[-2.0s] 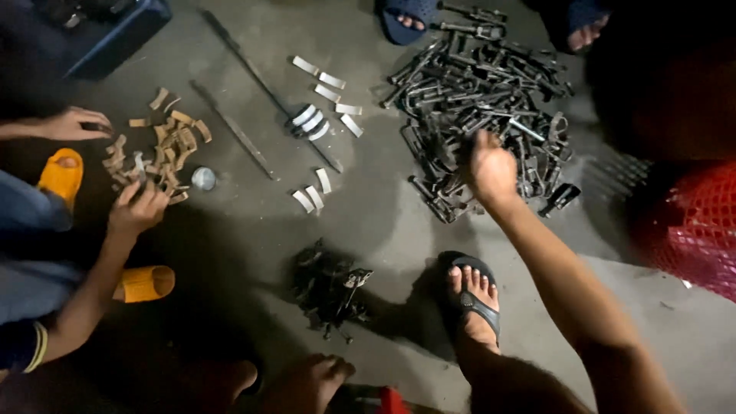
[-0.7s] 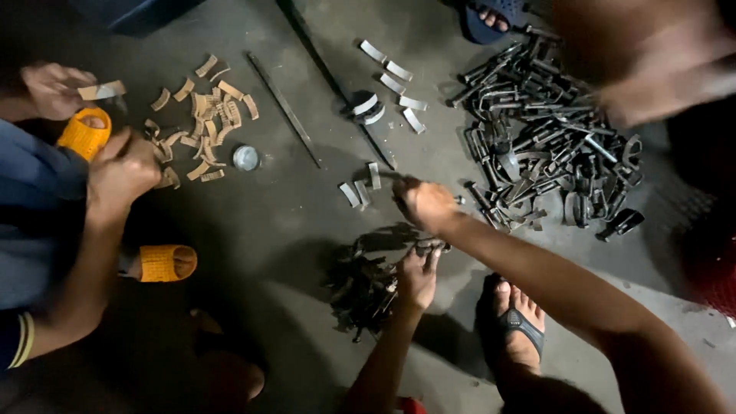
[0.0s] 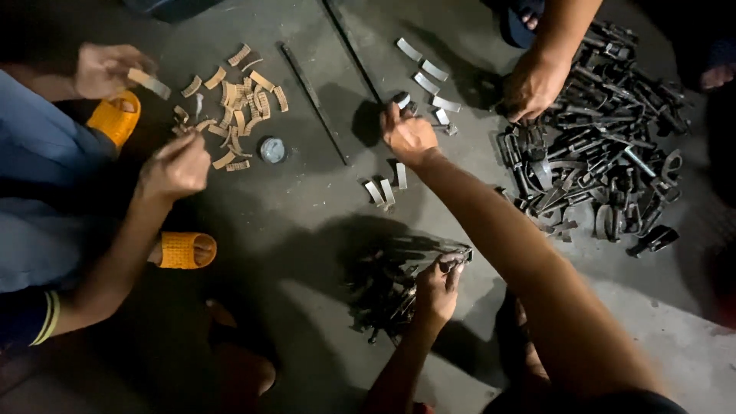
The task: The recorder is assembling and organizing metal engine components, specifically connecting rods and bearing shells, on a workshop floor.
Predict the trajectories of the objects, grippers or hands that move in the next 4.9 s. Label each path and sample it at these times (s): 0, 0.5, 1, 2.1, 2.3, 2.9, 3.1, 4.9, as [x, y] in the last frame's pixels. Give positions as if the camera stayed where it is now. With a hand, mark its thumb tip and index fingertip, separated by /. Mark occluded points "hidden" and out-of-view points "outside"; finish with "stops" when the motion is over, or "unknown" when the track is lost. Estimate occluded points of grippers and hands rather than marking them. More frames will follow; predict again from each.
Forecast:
dark metal screw clamp: [455, 258] [426, 232] [419, 236] [411, 241] [421, 237] [414, 238] [418, 235] [430, 230]
dark metal screw clamp: [391, 124] [504, 238] [475, 274] [416, 190] [421, 188] [481, 291] [481, 290] [550, 198]
curved silver bearing shell: [401, 101] [424, 168] [450, 244] [448, 246] [447, 246] [443, 244] [448, 242] [453, 235]
curved silver bearing shell: [401, 176] [401, 176] [401, 176] [397, 175] [407, 175] [385, 194] stops
left hand: [463, 263]/[459, 260] [419, 240]/[416, 240] [422, 247]/[417, 248] [427, 243]/[426, 244] [428, 243]/[426, 247] [427, 241]/[419, 240] [429, 237]/[423, 237] [435, 233]/[429, 233]
right hand: [390, 130]/[391, 106] [497, 202]/[500, 221] [479, 242]/[473, 252] [416, 195]/[414, 184] [411, 194]/[423, 192] [459, 259]/[462, 264] [458, 256]/[461, 261] [551, 198]/[556, 190]

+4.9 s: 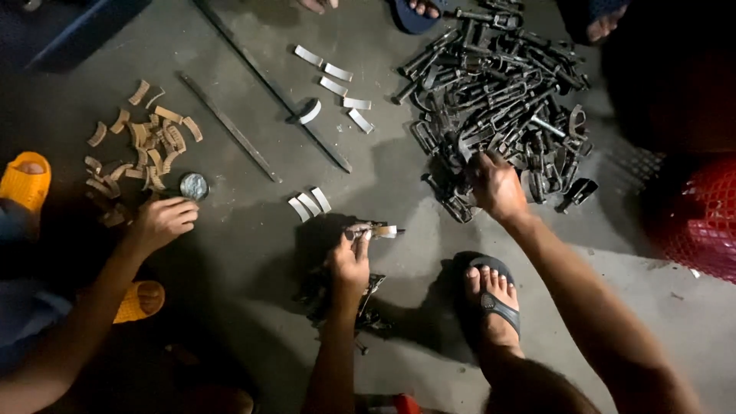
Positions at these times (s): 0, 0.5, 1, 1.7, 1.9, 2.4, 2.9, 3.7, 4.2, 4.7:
dark metal screw clamp: [476, 175] [435, 232] [432, 228] hidden hidden hidden hidden hidden hidden hidden
dark curved metal plate: [481, 161] [410, 225] [402, 225] [384, 223] [379, 221] [377, 221] [377, 224] hidden hidden hidden
left hand: [373, 232]/[367, 232] [368, 233]/[368, 229] [362, 233]/[361, 229] [372, 231]/[364, 226] [373, 235]/[363, 229] [370, 229]/[357, 229] [363, 232]/[356, 222] [369, 233]/[355, 232] [366, 232]/[359, 221] [388, 233]/[336, 205]
right hand: [477, 175]/[479, 166] [418, 243]/[432, 229] [422, 233]/[421, 224] [407, 234]/[396, 222] [391, 236]/[384, 220] [393, 235]/[381, 220] [393, 237]/[382, 221] [386, 237]/[382, 225] [386, 247]/[388, 228] [380, 234]/[371, 219]

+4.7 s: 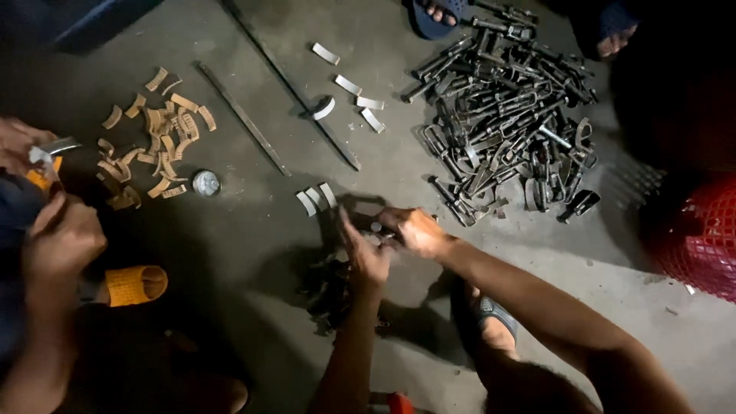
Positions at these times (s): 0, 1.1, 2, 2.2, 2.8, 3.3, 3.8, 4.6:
dark metal screw clamp: [379, 233] [444, 320] outside outside outside outside outside outside
dark metal screw clamp: hidden [517, 319] outside outside outside outside outside outside
curved silver bearing shell: hidden [419, 295] outside outside outside outside outside outside
left hand: [396, 232]/[346, 202] [436, 316]/[423, 274] outside outside outside outside outside outside
right hand: [387, 234]/[380, 218] [486, 338]/[487, 327] outside outside outside outside outside outside

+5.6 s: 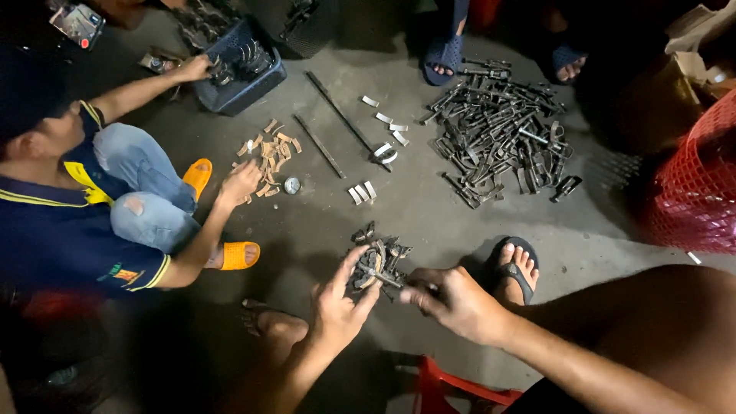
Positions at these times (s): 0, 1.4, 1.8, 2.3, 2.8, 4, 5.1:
dark metal screw clamp: [428, 292] [440, 304] [428, 294] [423, 295] [442, 307] [448, 328] [445, 325]
left hand: [375, 287]/[364, 247] [372, 286]/[363, 244] [372, 284]/[363, 245] [372, 286]/[363, 246] [377, 288]/[364, 248] [362, 281]/[358, 264] [361, 278]/[356, 265]
right hand: [406, 302]/[412, 298] [406, 288]/[413, 306] [413, 297]/[418, 301] [413, 300]/[418, 295] [409, 288]/[417, 306] [417, 284]/[420, 303] [414, 282]/[419, 301]

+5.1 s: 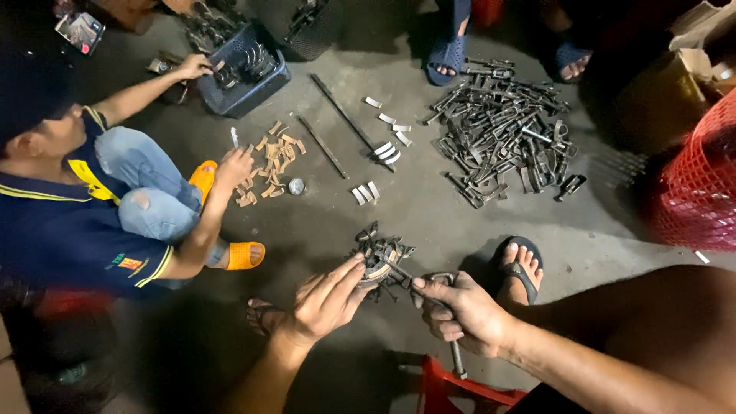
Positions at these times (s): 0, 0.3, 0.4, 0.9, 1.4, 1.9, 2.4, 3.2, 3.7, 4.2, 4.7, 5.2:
dark metal screw clamp: [393, 267] [393, 268] [393, 270] [385, 282] [379, 272] [397, 299] [398, 300] [396, 278] [396, 285] [400, 291] [396, 293] [393, 275]
dark metal screw clamp: [450, 327] [450, 321] [449, 318] [433, 295] [450, 260] [437, 283] [434, 282] [454, 266] [452, 267] [442, 310] [446, 328] [444, 265]
curved silver bearing shell: [378, 268] [379, 269] [379, 271] [374, 277] [358, 266] hidden hidden [376, 278] [376, 282] [389, 287] [388, 288] hidden
left hand: [365, 279]/[359, 266] [368, 281]/[361, 262] [373, 286]/[360, 254] [382, 294]/[376, 259] [381, 279]/[374, 263] [395, 303]/[408, 294] [400, 308]/[410, 298] [397, 288]/[389, 262] [396, 295]/[388, 270] [387, 283]/[392, 265] [384, 279]/[391, 263] [397, 288]/[398, 272]
right hand: [418, 283]/[423, 302] [418, 285]/[425, 307] [417, 287]/[428, 309] [411, 299]/[411, 304] [428, 252]/[429, 264] [418, 276]/[433, 267] [420, 274]/[432, 267] [443, 249]/[440, 262] [443, 248]/[441, 266] [435, 262]/[432, 289] [427, 282]/[432, 302] [431, 251]/[437, 261]

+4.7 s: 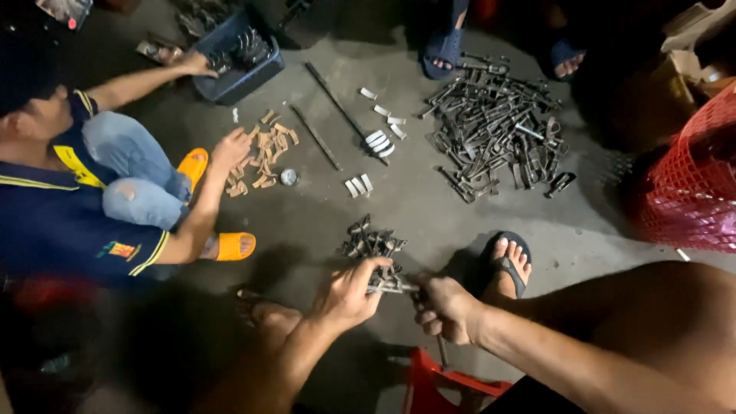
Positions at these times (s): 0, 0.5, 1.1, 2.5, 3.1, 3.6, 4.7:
dark metal screw clamp: [386, 286] [384, 269] [382, 271] [387, 254] [371, 262] [367, 249] [352, 236]
dark metal screw clamp: [435, 322] [435, 259] [430, 258] [434, 252] [417, 279] [416, 277] [379, 257]
curved silver bearing shell: [378, 282] hidden hidden [371, 257] [360, 252] [354, 245] [343, 229]
left hand: [374, 273]/[383, 256] [388, 282]/[388, 266] [386, 285]/[386, 267] [380, 278]/[373, 232] [354, 268]/[332, 199] [334, 268]/[318, 208] [291, 266]/[295, 257]
right hand: [417, 276]/[422, 296] [423, 245]/[428, 256] [418, 244]/[423, 254] [432, 230]/[424, 258] [388, 279]/[397, 290] [396, 278]/[396, 273] [361, 254]/[359, 250]

